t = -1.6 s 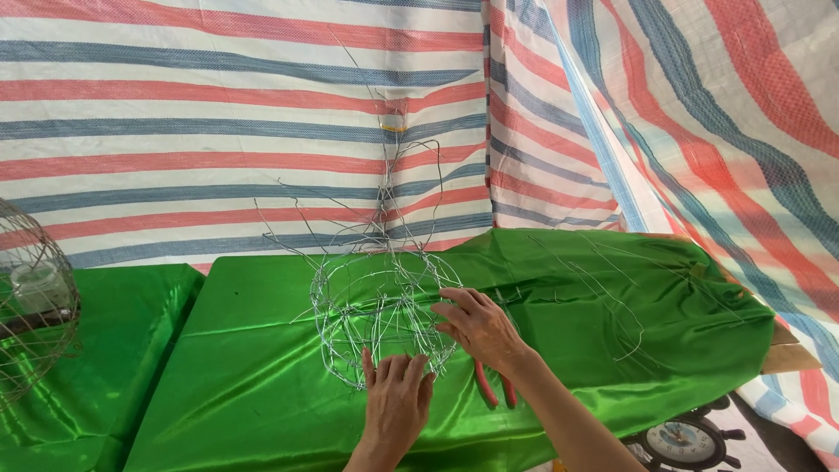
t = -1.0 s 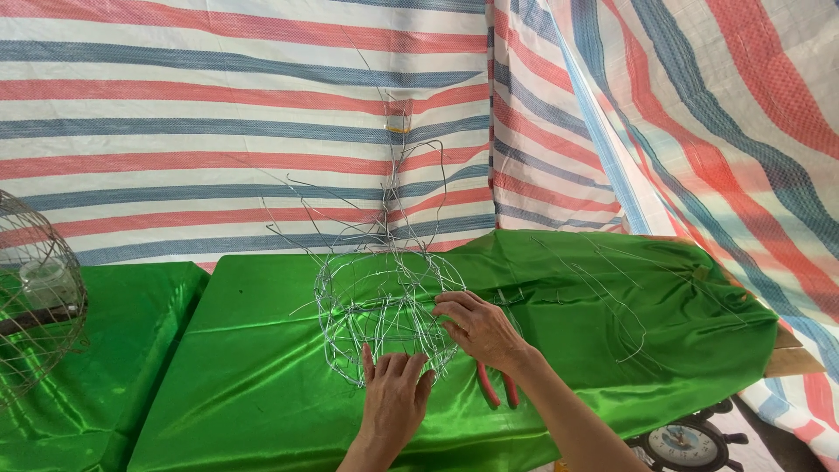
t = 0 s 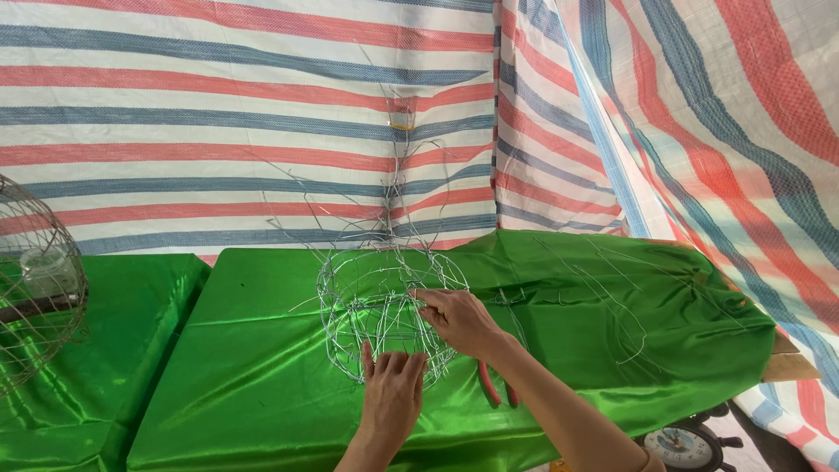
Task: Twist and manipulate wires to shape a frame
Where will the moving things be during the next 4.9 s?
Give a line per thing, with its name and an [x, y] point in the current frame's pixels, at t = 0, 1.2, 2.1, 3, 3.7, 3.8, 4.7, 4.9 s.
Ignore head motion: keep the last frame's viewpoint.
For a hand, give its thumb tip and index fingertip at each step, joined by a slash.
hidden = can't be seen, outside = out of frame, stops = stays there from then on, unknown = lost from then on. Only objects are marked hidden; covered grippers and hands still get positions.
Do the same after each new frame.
round silver wire frame: [393, 309] [406, 311] [419, 316] [396, 337] [396, 337] [396, 337] [396, 337] [392, 345]
left hand: [422, 368]/[425, 364] [443, 346]/[439, 338] [434, 342]/[426, 327] [366, 406]/[342, 375] [380, 453]/[376, 439] [384, 458]/[381, 443] [265, 265]/[275, 264] [286, 250]/[292, 245]
right hand: [421, 311]/[410, 292] [457, 327]/[451, 307] [457, 345]/[458, 330] [487, 425]/[485, 416] [475, 450]/[471, 445] [477, 453]/[473, 448] [481, 378]/[477, 373] [440, 358]/[436, 347]

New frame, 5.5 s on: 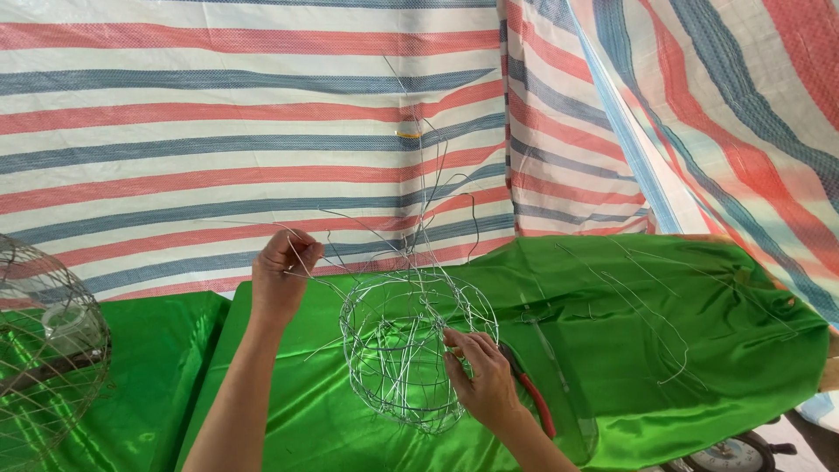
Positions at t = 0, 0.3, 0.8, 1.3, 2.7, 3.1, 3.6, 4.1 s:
round silver wire frame: [419, 344] [419, 345] [421, 343] [428, 341] [415, 340] [418, 339] [426, 326] [418, 329]
left hand: [318, 248]/[315, 245] [349, 261]/[348, 258] [357, 267]/[362, 266] [365, 265]/[365, 272] [387, 285]/[382, 291] [384, 283]/[377, 293] [375, 276]/[370, 286] [373, 277]/[372, 285]
right hand: [446, 358]/[444, 331] [441, 360]/[442, 330] [441, 353]/[441, 329] [462, 346]/[447, 346] [387, 221]/[381, 208] [386, 275]/[386, 277] [415, 341]/[426, 344] [380, 299]/[368, 301]

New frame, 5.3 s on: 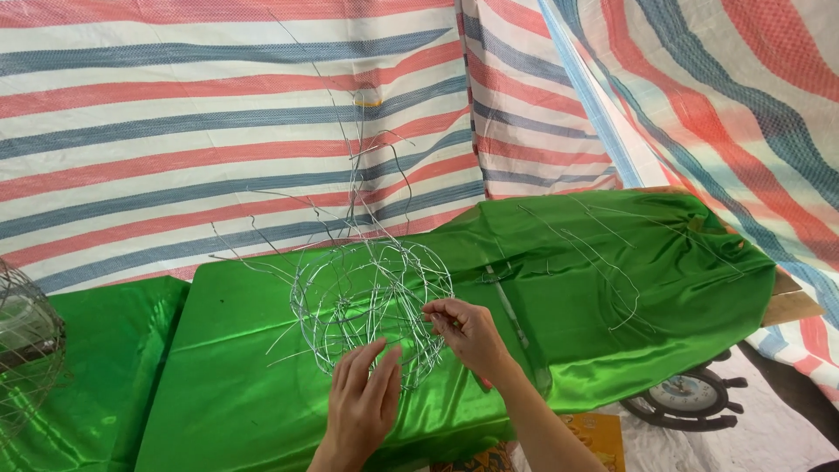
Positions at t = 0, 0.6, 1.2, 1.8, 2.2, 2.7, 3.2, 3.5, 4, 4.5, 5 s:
round silver wire frame: [374, 307] [374, 308] [374, 302] [380, 300] [380, 301] [388, 298] [393, 300] [396, 299] stops
left hand: [401, 370]/[398, 350] [432, 328]/[418, 317] [417, 319]/[413, 328] [427, 324]/[417, 326] [420, 316]/[411, 316] [428, 321]/[425, 320] [417, 283]/[407, 285] [413, 281]/[407, 293] [426, 281]/[395, 292] [413, 276]/[395, 291] [408, 271]/[391, 286]
right hand: [433, 320]/[422, 312] [417, 294]/[409, 283] [424, 292]/[406, 257] [420, 277]/[414, 251] [409, 282]/[420, 269] [403, 291]/[433, 303] [426, 303]/[437, 300] [432, 306]/[443, 305] [429, 285]/[424, 276] [421, 279]/[422, 256] [415, 284]/[421, 255]

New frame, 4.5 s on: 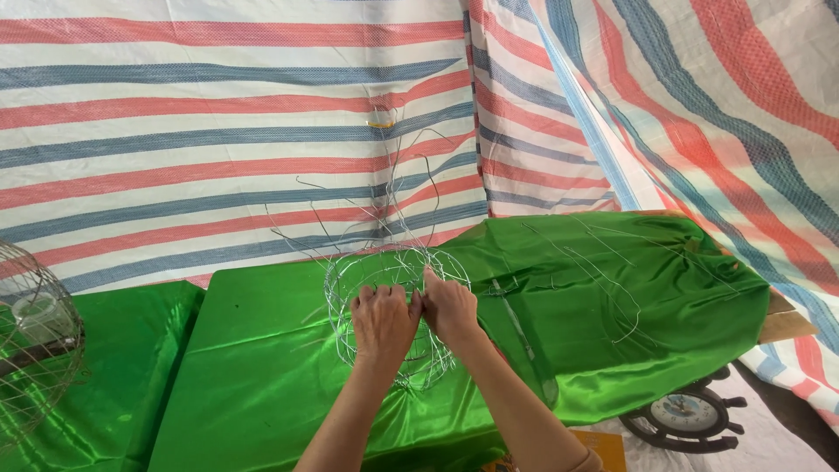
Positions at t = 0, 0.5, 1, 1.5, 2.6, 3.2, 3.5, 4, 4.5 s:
left hand: [416, 294]/[398, 308] [412, 288]/[395, 303] [410, 293]/[395, 300] [413, 299]/[396, 263] [407, 290]/[404, 297] [409, 292]/[405, 250] [410, 289]/[409, 265] [420, 297]/[410, 269] [424, 293]/[403, 303]
right hand: [424, 297]/[425, 275] [418, 302]/[424, 273] [416, 314]/[416, 303] [426, 320]/[429, 315] [437, 290]/[420, 268] [437, 285]/[423, 266] [424, 285]/[420, 267] [429, 278]/[435, 280] [427, 274]/[438, 288]

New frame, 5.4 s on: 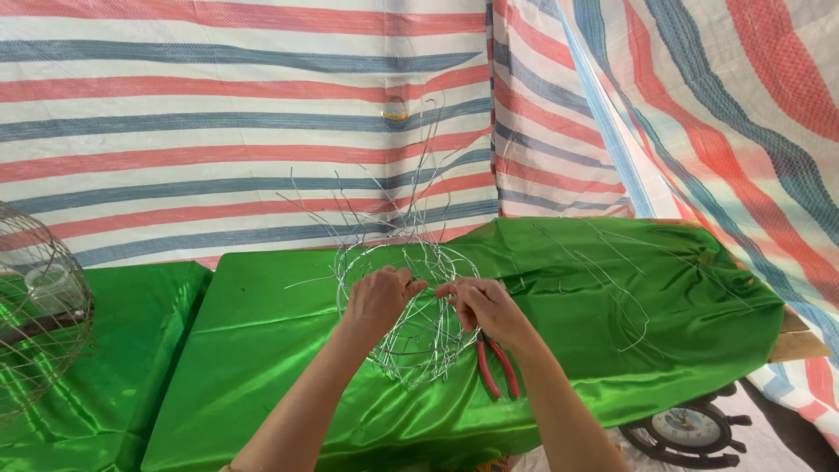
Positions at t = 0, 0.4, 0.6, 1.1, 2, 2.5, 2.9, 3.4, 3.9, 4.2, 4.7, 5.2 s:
left hand: [424, 281]/[403, 292] [420, 284]/[401, 292] [417, 283]/[401, 291] [416, 280]/[398, 293] [417, 280]/[399, 289] [427, 282]/[401, 284] [356, 294]/[361, 287] [360, 320]/[337, 292] [359, 321]/[346, 306] [338, 301]/[334, 280] [341, 300]/[335, 264] [354, 314]/[348, 291]
right hand: [459, 291]/[458, 327] [462, 307]/[440, 317] [472, 337]/[461, 351] [480, 324]/[459, 323] [514, 350]/[501, 354] [540, 291]/[533, 311] [484, 293]/[500, 279] [360, 302]/[368, 298] [372, 298]/[380, 298] [381, 304]/[381, 298] [457, 331]/[472, 312] [435, 330]/[465, 297]

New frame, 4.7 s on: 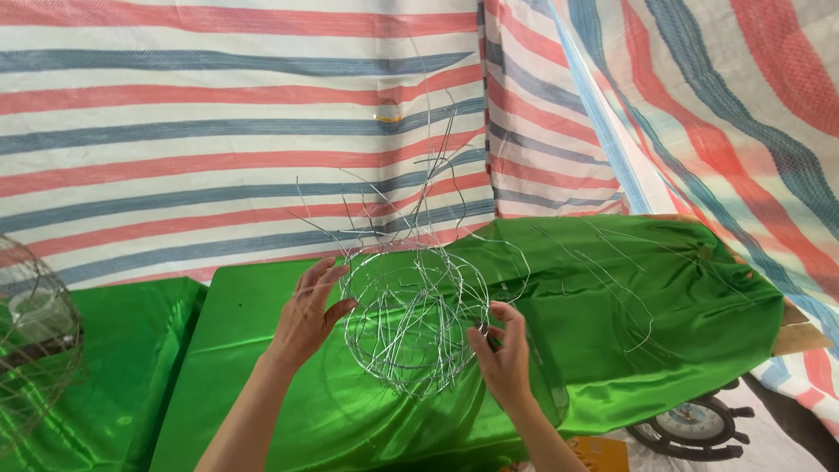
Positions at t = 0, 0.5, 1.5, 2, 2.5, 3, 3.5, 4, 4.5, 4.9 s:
round silver wire frame: [416, 315] [418, 320] [421, 309] [412, 311] [404, 311] [404, 308] [398, 305] [392, 298] stops
left hand: [353, 304]/[346, 268] [368, 318]/[361, 295] [379, 322]/[357, 276] [371, 333]/[351, 317] [371, 325]/[350, 311] [346, 307]/[357, 300] [349, 292]/[350, 277] [341, 288]/[347, 267] [344, 294]/[352, 279] [343, 305]/[331, 293]
right hand: [472, 332]/[486, 311] [451, 331]/[480, 297] [437, 317]/[461, 278] [457, 312]/[471, 291] [455, 298]/[465, 269] [450, 290]/[454, 270] [442, 275]/[445, 249] [443, 247]/[436, 233] [423, 299]/[422, 274] [393, 302]/[377, 292]

